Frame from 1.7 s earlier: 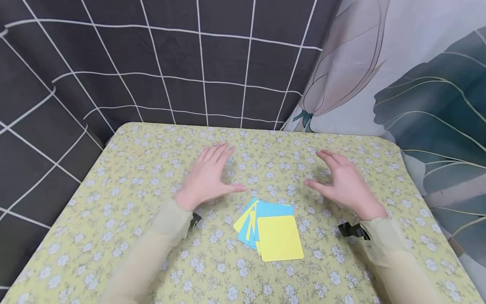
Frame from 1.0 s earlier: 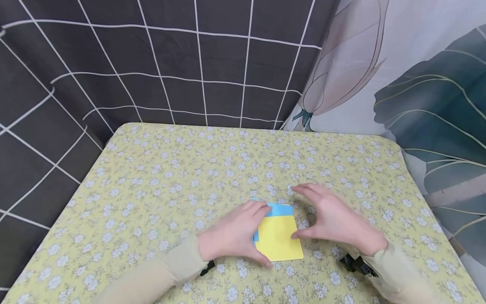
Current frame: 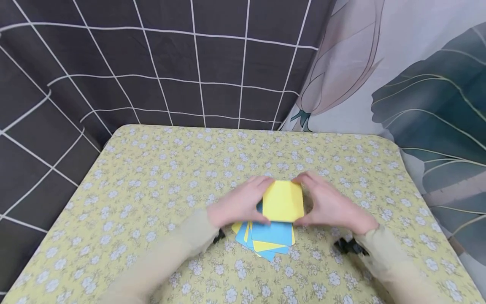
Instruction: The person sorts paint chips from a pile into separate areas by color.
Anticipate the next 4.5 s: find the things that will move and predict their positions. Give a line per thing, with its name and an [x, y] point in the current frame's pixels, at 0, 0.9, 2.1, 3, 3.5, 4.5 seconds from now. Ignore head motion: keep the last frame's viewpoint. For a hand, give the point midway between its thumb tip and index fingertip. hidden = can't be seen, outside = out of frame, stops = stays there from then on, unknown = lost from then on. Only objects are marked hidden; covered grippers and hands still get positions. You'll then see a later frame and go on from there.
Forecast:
yellow paint chip: [283, 201] [288, 168] stops
blue paint chip: [273, 231] [273, 231] [272, 222] [269, 212] [241, 174] [233, 164]
left hand: [277, 202] [284, 167] [271, 219] [264, 212] [236, 173] [230, 163]
right hand: [297, 203] [300, 168] [287, 217] [282, 215] [255, 175] [245, 161]

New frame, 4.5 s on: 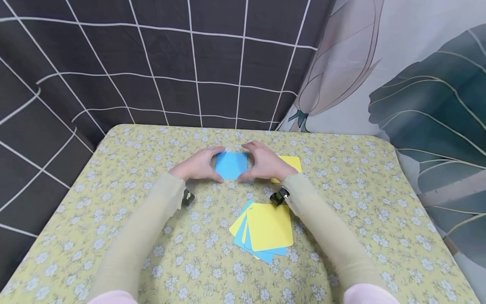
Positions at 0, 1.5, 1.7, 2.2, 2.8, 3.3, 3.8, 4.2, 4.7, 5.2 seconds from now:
yellow paint chip: [270, 226] [272, 227] [272, 226] [278, 194] [288, 160] [287, 169] stops
left hand: [227, 164] [270, 228] [270, 227] [272, 194] [283, 160] [283, 169] [282, 167] [279, 173] [273, 211] [268, 220]
right hand: [242, 162] [285, 227] [286, 228] [293, 195] [301, 161] [299, 170] [298, 167] [296, 173] [289, 204] [284, 223]

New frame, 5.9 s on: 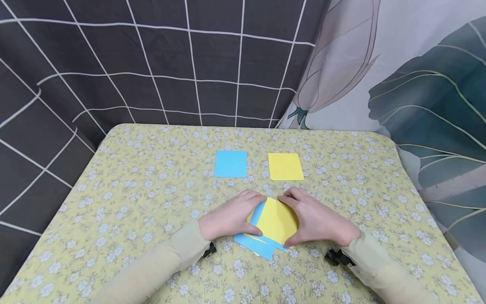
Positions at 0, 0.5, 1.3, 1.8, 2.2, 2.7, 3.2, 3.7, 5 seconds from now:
yellow paint chip: [276, 220] [277, 218] [285, 165] stops
blue paint chip: [257, 218] [257, 218] [257, 218] [257, 218] [257, 218] [257, 218] [257, 218] [273, 223] [261, 204]
left hand: [268, 216] [271, 215] [279, 165] [282, 166] [282, 167] [282, 163] [277, 186] [272, 220] [259, 202]
right hand: [284, 223] [288, 223] [297, 168] [297, 165] [296, 167] [297, 162] [292, 179] [285, 214] [272, 205]

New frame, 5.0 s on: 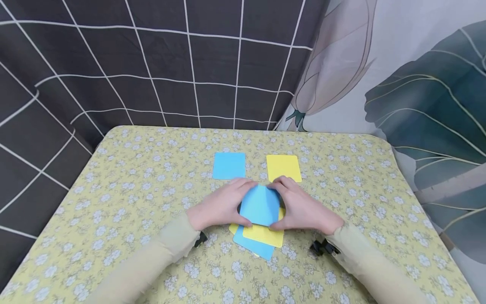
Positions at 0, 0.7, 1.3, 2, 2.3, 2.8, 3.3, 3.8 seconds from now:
blue paint chip: [260, 205] [229, 155] [228, 164] stops
yellow paint chip: [265, 233] [265, 233] [265, 233] [265, 233] [265, 233] [265, 222] [267, 221] [280, 170]
left hand: [258, 204] [227, 154] [225, 164] [230, 165] [245, 185] [263, 219] [264, 219] [275, 171]
right hand: [271, 207] [241, 156] [238, 165] [241, 160] [256, 174] [276, 222] [278, 224] [292, 172]

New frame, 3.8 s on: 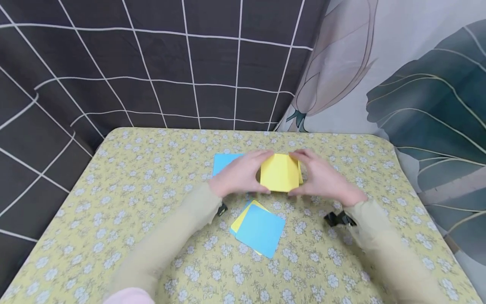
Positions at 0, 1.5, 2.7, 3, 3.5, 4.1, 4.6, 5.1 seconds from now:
blue paint chip: [260, 231] [260, 231] [261, 231] [262, 228] [245, 189] [227, 156] [228, 166] [228, 166]
left hand: [276, 172] [277, 172] [263, 226] [262, 223] [244, 186] [224, 154] [225, 165] [228, 165]
right hand: [293, 174] [290, 169] [272, 235] [273, 230] [261, 189] [239, 155] [239, 165] [241, 160]

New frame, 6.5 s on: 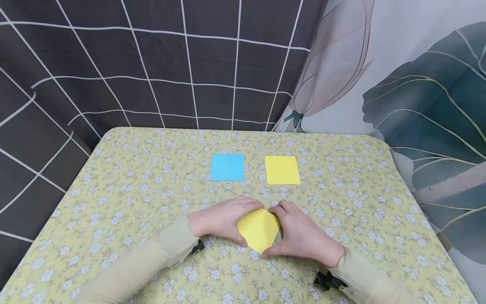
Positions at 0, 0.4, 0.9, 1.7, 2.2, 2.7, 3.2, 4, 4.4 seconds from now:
yellow paint chip: [258, 229] [259, 228] [266, 212] [285, 158] [282, 168] stops
left hand: [259, 225] [260, 225] [264, 210] [283, 158] [281, 169] [280, 166] [261, 197] [256, 222] [256, 223]
right hand: [269, 234] [270, 233] [278, 215] [298, 160] [293, 170] [292, 166] [282, 186] [265, 232] [263, 232]

